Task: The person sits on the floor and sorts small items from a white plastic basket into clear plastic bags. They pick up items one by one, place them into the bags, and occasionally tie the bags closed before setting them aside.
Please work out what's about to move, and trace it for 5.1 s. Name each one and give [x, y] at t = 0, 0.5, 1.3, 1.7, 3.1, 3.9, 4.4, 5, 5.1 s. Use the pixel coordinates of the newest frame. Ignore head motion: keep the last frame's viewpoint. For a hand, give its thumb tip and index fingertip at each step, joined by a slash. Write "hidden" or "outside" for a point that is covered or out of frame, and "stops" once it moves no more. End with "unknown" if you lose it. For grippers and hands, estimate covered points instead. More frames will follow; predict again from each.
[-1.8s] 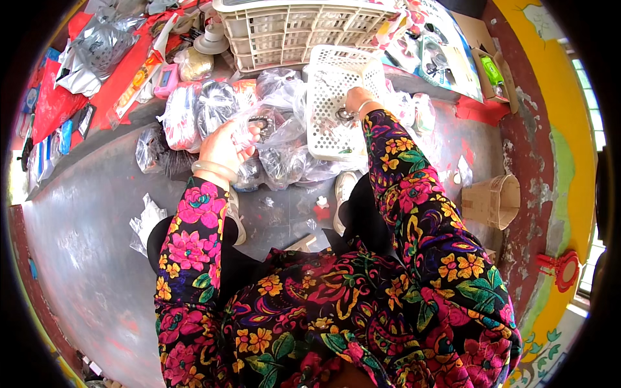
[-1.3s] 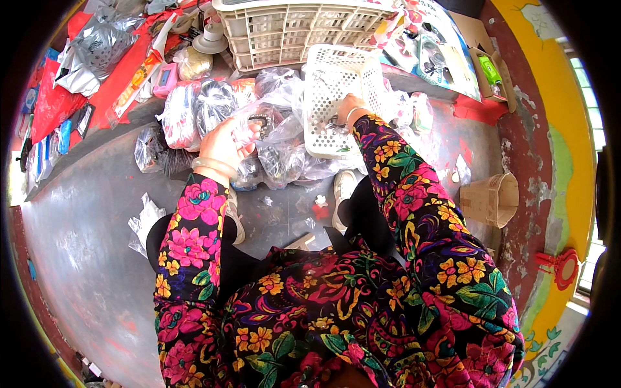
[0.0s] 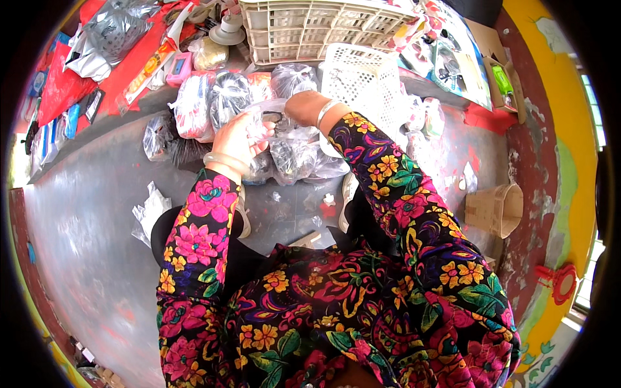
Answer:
open clear plastic bag: [281, 122] [288, 118] [290, 115] [291, 115] [294, 116] [285, 112] [303, 114] [291, 118] [283, 115]
white perforated plastic basket: [360, 95] [360, 95] [360, 95] [360, 95] [360, 95] [360, 95] [368, 104] [444, 142] [428, 179]
bunch of dark hair ties: [305, 101] [291, 118] [292, 118] [293, 117] [294, 119] [287, 115] [302, 115] hidden hidden
small pale hair accessories: hidden hidden [333, 125] [331, 118] [344, 80] [298, 72] hidden hidden hidden
left hand: [248, 112]/[259, 111] [254, 112]/[262, 114] [254, 111]/[263, 113] [255, 111]/[265, 113] [256, 113]/[267, 113] [252, 109]/[262, 110] [253, 109]/[264, 111] [243, 99]/[248, 98] [235, 96]/[241, 95]
right hand: [298, 116]/[295, 113] [305, 97]/[290, 90] [338, 123]/[342, 118] [335, 129]/[328, 120] [338, 80]/[347, 79] [313, 81]/[305, 74] [389, 135]/[390, 137] [421, 181]/[422, 176] [407, 208]/[406, 201]

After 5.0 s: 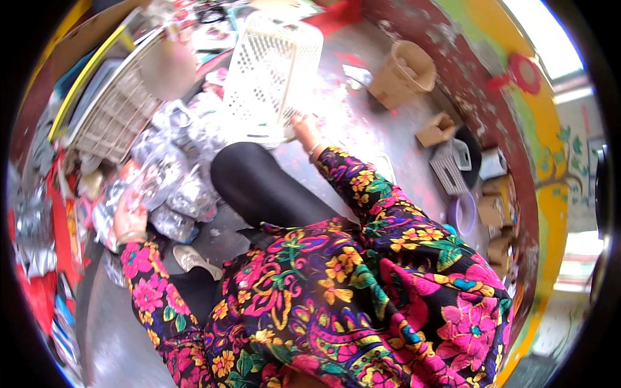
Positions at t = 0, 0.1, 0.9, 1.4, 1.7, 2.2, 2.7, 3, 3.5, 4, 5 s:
open clear plastic bag: [160, 177] [157, 179] [155, 182] [146, 188] [155, 185] [155, 182] [154, 181] [150, 180] [150, 182] [152, 180] [147, 167]
white perforated plastic basket: [272, 78] [291, 113] [355, 111] stops
white basket of colorful hair accessories: hidden [376, 175] [376, 175] [376, 175] [371, 183] [354, 177] [247, 103] [188, 96] [190, 101] [172, 108] [172, 108]
left hand: [123, 196]/[127, 191] [119, 198]/[123, 194] [121, 209]/[125, 203] [116, 210]/[120, 204] [118, 207]/[121, 203] [121, 202]/[125, 200] [126, 190]/[133, 186] [125, 188]/[131, 183] [127, 189]/[133, 183] [128, 186]/[131, 184] [132, 184]/[135, 187]
right hand: [289, 120]/[288, 116] [302, 148]/[300, 144] [362, 144]/[361, 145] [371, 227]/[372, 230] [362, 217]/[359, 219] [356, 207]/[352, 205] [290, 130]/[285, 128] [233, 110]/[229, 114] [235, 112]/[237, 121] [171, 143]/[184, 132] [141, 110]/[137, 115]

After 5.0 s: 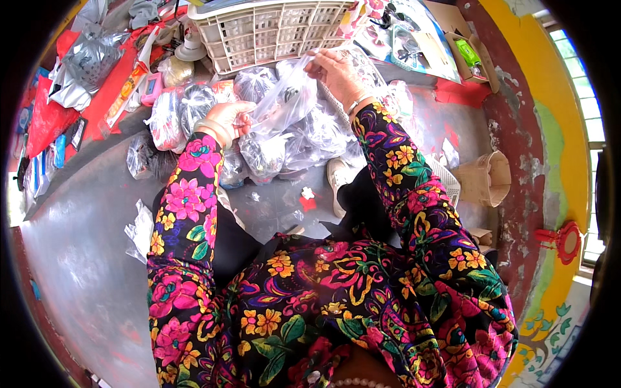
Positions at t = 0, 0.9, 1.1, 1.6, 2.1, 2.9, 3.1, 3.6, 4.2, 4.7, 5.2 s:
open clear plastic bag: [283, 105] [264, 114] [274, 110] [270, 113] [272, 111] [277, 111] [288, 110] [298, 114] [285, 113] [306, 104] [314, 117]
tied clear bag of small items: [321, 131] [321, 131] [316, 127] [325, 119] [345, 97] [427, 160] [423, 147] [408, 134] hidden hidden hidden
left hand: [254, 106]/[254, 110] [242, 79]/[248, 81] [239, 79]/[246, 80] [238, 81]/[243, 81] [238, 79]/[242, 81] [241, 86]/[248, 86] [240, 85]/[247, 85] [255, 81]/[259, 84] [250, 95]/[255, 94] [264, 92]/[270, 92] [280, 114]/[281, 115]
right hand: [319, 57]/[310, 56] [329, 132]/[332, 132] [327, 128]/[328, 130] [322, 123]/[323, 126] [352, 93]/[349, 95] [419, 172]/[419, 172] [409, 158]/[408, 159] [393, 147]/[393, 148] [324, 92]/[332, 93] [345, 71]/[341, 77] [343, 92]/[340, 97]

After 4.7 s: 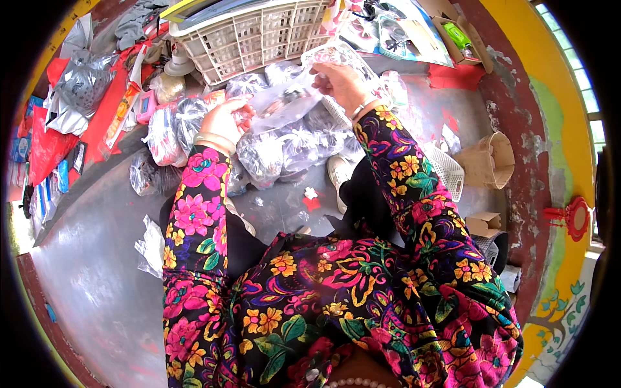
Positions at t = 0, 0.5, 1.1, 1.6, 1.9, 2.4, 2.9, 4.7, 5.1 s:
open clear plastic bag: [283, 104] [295, 115] [302, 117] [305, 113] [307, 115] [310, 129] [306, 124] [303, 125] [307, 125]
small wrapped hair clip: hidden hidden hidden hidden hidden [342, 103] [337, 86] hidden hidden
left hand: [241, 98]/[248, 97] [262, 116]/[263, 117] [266, 109]/[272, 114] [271, 107]/[278, 110] [282, 120]/[284, 119] [280, 120]/[287, 122] [275, 119]/[286, 123] [274, 115]/[286, 120] [268, 114]/[281, 118]
right hand: [316, 66]/[314, 72] [321, 87]/[320, 92] [329, 81]/[328, 84] [336, 77]/[333, 79] [336, 94]/[331, 86] [339, 97]/[344, 105] [342, 78]/[340, 81] [307, 123]/[308, 123] [303, 104]/[303, 105]

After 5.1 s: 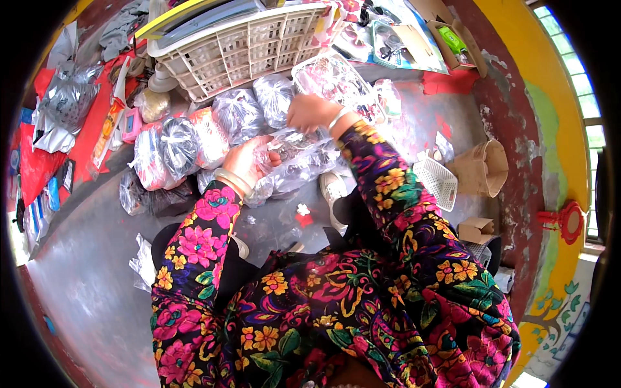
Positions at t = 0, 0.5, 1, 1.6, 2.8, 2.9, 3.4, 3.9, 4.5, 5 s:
small wrapped hair ornament: hidden [338, 88] [336, 94] [313, 100] [340, 99] [356, 105] [345, 122] [295, 138] hidden hidden
left hand: [258, 136]/[272, 139] [266, 136]/[279, 139] [265, 137]/[276, 140] [265, 141]/[274, 142] [267, 138]/[278, 139] [273, 138]/[282, 139] [270, 135]/[276, 140] stops
right hand: [295, 121]/[295, 121] [337, 92]/[347, 82] [333, 96]/[344, 89] [319, 101]/[317, 95] [340, 94]/[337, 92] [353, 108]/[352, 104] [346, 128]/[349, 123] [306, 134]/[303, 135] [288, 148]/[288, 146] [364, 117]/[369, 120]

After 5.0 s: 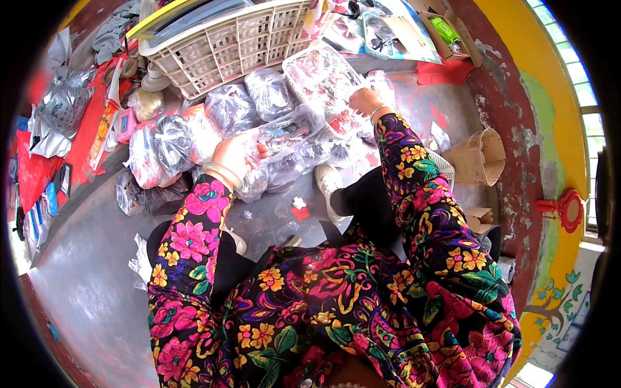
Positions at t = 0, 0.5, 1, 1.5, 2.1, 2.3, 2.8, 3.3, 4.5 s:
open clear plastic bag: [290, 131] [291, 131] [291, 134] [285, 144] [283, 140] [287, 138] [296, 136] [297, 136] [285, 135]
small colorful hair clip: hidden [339, 117] [357, 89] [279, 127] hidden hidden hidden hidden hidden
small pink hair clip: hidden hidden hidden hidden hidden hidden hidden [340, 81] [288, 107]
right hand: [351, 107]/[356, 109] [340, 122]/[347, 118] [354, 86]/[355, 84] [290, 128]/[290, 128] [299, 128]/[300, 127] [303, 116]/[303, 115] [364, 90]/[366, 88] [341, 84]/[349, 71] [299, 108]/[295, 99]

